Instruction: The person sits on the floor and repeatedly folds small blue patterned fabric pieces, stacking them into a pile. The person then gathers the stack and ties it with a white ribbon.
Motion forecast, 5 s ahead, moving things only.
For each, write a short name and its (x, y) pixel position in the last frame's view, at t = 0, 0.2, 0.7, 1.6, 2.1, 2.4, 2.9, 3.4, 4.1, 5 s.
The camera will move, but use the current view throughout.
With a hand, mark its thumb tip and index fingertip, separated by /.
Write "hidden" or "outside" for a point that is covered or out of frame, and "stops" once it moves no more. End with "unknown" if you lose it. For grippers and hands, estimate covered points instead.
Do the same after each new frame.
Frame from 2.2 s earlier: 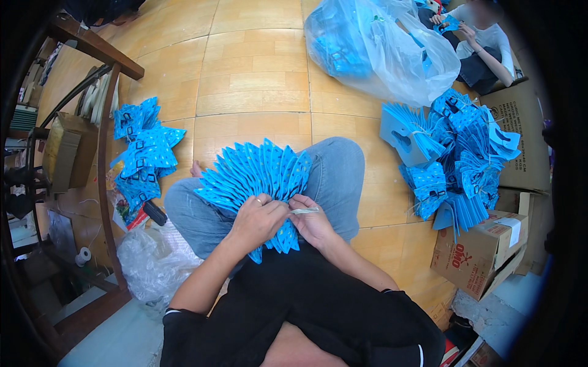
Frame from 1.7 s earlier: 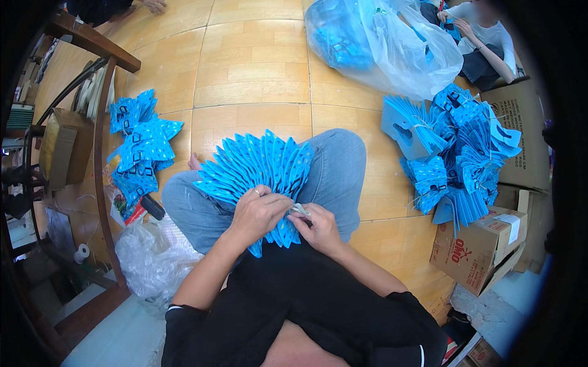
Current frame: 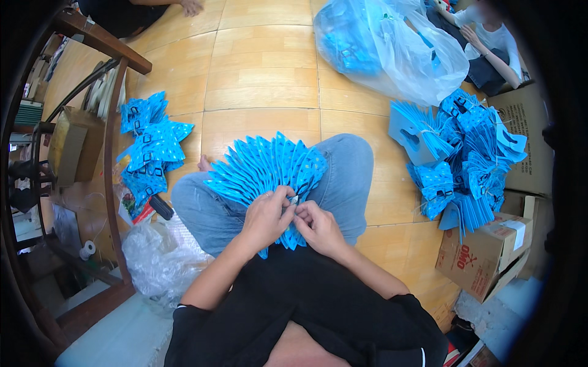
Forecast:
white ribbon: (295, 200) (295, 201) (295, 207) (293, 202) (291, 205) (292, 205) (292, 203) (297, 210) (288, 199) (307, 206)
left hand: (293, 205)/(290, 199) (292, 210)/(291, 204) (290, 213)/(289, 208) (293, 205)/(286, 202) (289, 210)/(287, 205) (290, 203)/(287, 202) (289, 208)/(292, 201) (289, 214)/(294, 208) (276, 204)/(277, 202) (298, 211)/(301, 203)
right hand: (296, 215)/(298, 209) (298, 217)/(300, 208) (301, 214)/(301, 208) (295, 212)/(297, 200) (297, 209)/(301, 204) (295, 212)/(298, 207) (296, 204)/(296, 205) (299, 202)/(302, 202) (300, 187)/(306, 194) (298, 206)/(301, 199)

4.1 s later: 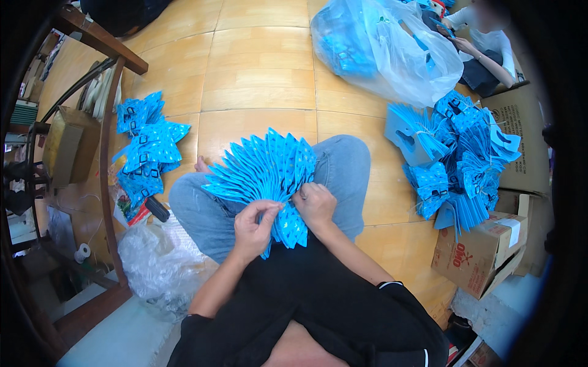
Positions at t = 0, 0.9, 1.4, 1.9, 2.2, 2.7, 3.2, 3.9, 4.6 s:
white ribbon: (286, 203) (305, 210) (302, 209) (303, 213) (298, 217) (295, 216) (291, 197) (300, 204) (287, 203)
left hand: (275, 208)/(276, 206) (297, 214)/(300, 207) (289, 213)/(295, 208) (294, 211)/(293, 208) (292, 215)/(294, 210) (290, 216)/(292, 210) (290, 216)/(293, 210) (297, 212)/(297, 204) (281, 207)/(280, 203)
right hand: (297, 191)/(304, 198) (296, 210)/(299, 203) (307, 211)/(310, 210) (308, 222)/(314, 221) (300, 223)/(303, 219) (301, 217)/(296, 210) (302, 216)/(299, 211) (307, 212)/(307, 206) (293, 207)/(294, 205)

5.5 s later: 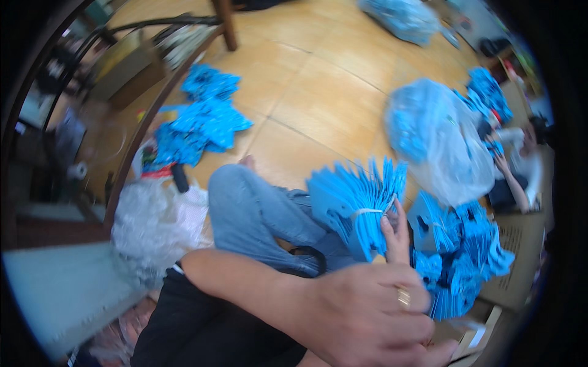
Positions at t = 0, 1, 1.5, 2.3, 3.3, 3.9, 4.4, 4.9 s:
fanned bundle of blue fabric pieces: (360, 206) (462, 247) (439, 242) stops
stack of blue patterned fabric pieces: (200, 130) (200, 130) (199, 131) (195, 133) (269, 199) (252, 183) (255, 186) (257, 187)
single blue patterned fabric piece: hidden hidden hidden (410, 221) (348, 207) (276, 214) (306, 197) hidden
left hand: (410, 339)/(432, 337) (217, 158)/(214, 158) (196, 141)/(203, 147) (204, 144)/(202, 138) (267, 221)/(259, 212) (262, 245)/(260, 225) (267, 215)/(268, 212) (273, 218)/(270, 214)
right hand: (383, 222)/(396, 202) (461, 260)/(475, 254) (425, 243)/(436, 237) (405, 226)/(417, 216) (341, 222)/(340, 222) (278, 243)/(280, 223) (311, 217)/(302, 207) (296, 200)/(303, 188)

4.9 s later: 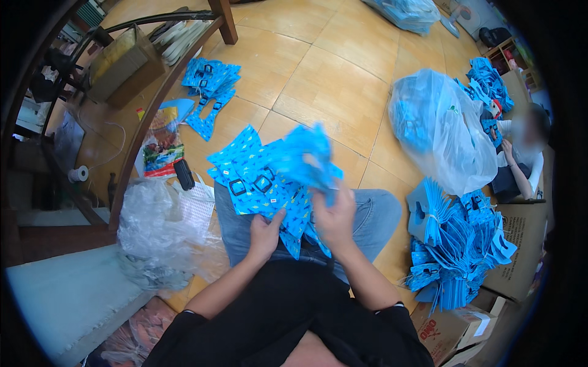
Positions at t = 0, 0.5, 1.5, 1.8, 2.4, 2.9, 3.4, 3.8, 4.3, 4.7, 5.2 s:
stack of blue patterned fabric pieces: (266, 182) (265, 186) (302, 169) (333, 186) (355, 208) (333, 210) (329, 206) (334, 205) (317, 168) (311, 180) (312, 181)
left hand: (282, 211)/(278, 207) (275, 212)/(274, 205) (276, 180)/(279, 166) (301, 202)/(304, 183) (316, 219)/(317, 193) (266, 191)/(278, 160) (268, 187)/(288, 160) (291, 187)/(302, 169) (297, 187)/(296, 169) (309, 202)/(300, 181) (297, 207)/(291, 186)
right hand: (305, 194)/(313, 182) (285, 191)/(287, 184) (375, 174)/(381, 160) (338, 178)/(330, 168) (416, 171)/(417, 160) (401, 190)/(385, 180) (390, 181)/(387, 167) (397, 178)/(397, 169) (313, 219)/(339, 188) (321, 199)/(321, 186) (319, 202)/(330, 189)

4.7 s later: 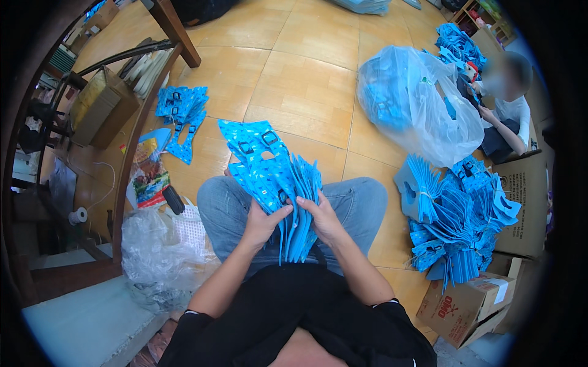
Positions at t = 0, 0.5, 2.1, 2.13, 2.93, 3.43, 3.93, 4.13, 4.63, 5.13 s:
stack of blue patterned fabric pieces: (280, 183) (282, 184) (337, 172) (333, 173) (290, 176) (298, 190) (303, 194) (296, 183) (299, 191) (327, 189)
left hand: (286, 205)/(276, 186) (278, 211)/(269, 193) (299, 220)/(294, 199) (303, 225)/(301, 203) (268, 188)/(269, 174) (273, 199)/(279, 172) (265, 198)/(269, 172) (283, 209)/(276, 177) (290, 193)/(272, 169) (314, 235)/(299, 187)
right hand: (297, 199)/(298, 187) (295, 203)/(305, 188) (331, 184)/(350, 162) (320, 187)/(344, 161) (293, 223)/(311, 195) (316, 218)/(311, 187) (331, 213)/(334, 180) (289, 231)/(315, 194) (311, 229)/(311, 190) (333, 204)/(349, 172)

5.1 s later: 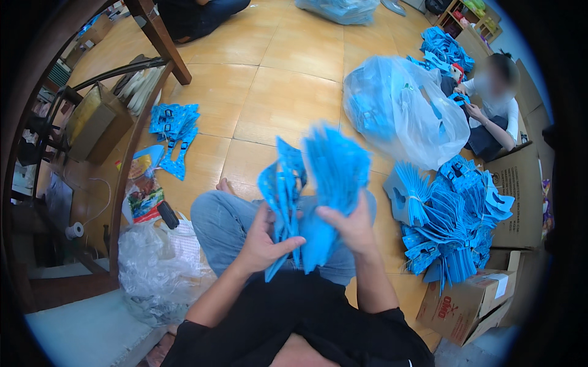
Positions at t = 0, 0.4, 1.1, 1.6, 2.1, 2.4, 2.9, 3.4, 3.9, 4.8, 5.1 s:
stack of blue patterned fabric pieces: (312, 197) (298, 212) (267, 232) (280, 217) (302, 207) (303, 211) (314, 195) (296, 210) (290, 220) (298, 221) (298, 219)
single blue patterned fabric piece: (175, 156) (175, 156) (175, 156) (175, 156) (182, 153) (185, 155) (171, 167) (263, 203) (265, 204) hidden hidden
left hand: (303, 242)/(286, 197) (282, 227)/(280, 207) (248, 231)/(247, 230) (269, 228)/(270, 216) (190, 173)/(180, 183) (193, 175)/(188, 180) (151, 177)/(151, 173) (243, 185)/(257, 179) (277, 228)/(268, 211) (281, 222)/(284, 210) (282, 222)/(282, 206)
right hand: (319, 212)/(333, 180) (298, 235)/(302, 198) (271, 227)/(264, 225) (292, 216)/(278, 209) (316, 208)/(306, 199) (314, 210)/(306, 204) (322, 203)/(317, 182) (310, 214)/(297, 204) (301, 222)/(290, 214) (322, 229)/(308, 210) (318, 232)/(304, 211)

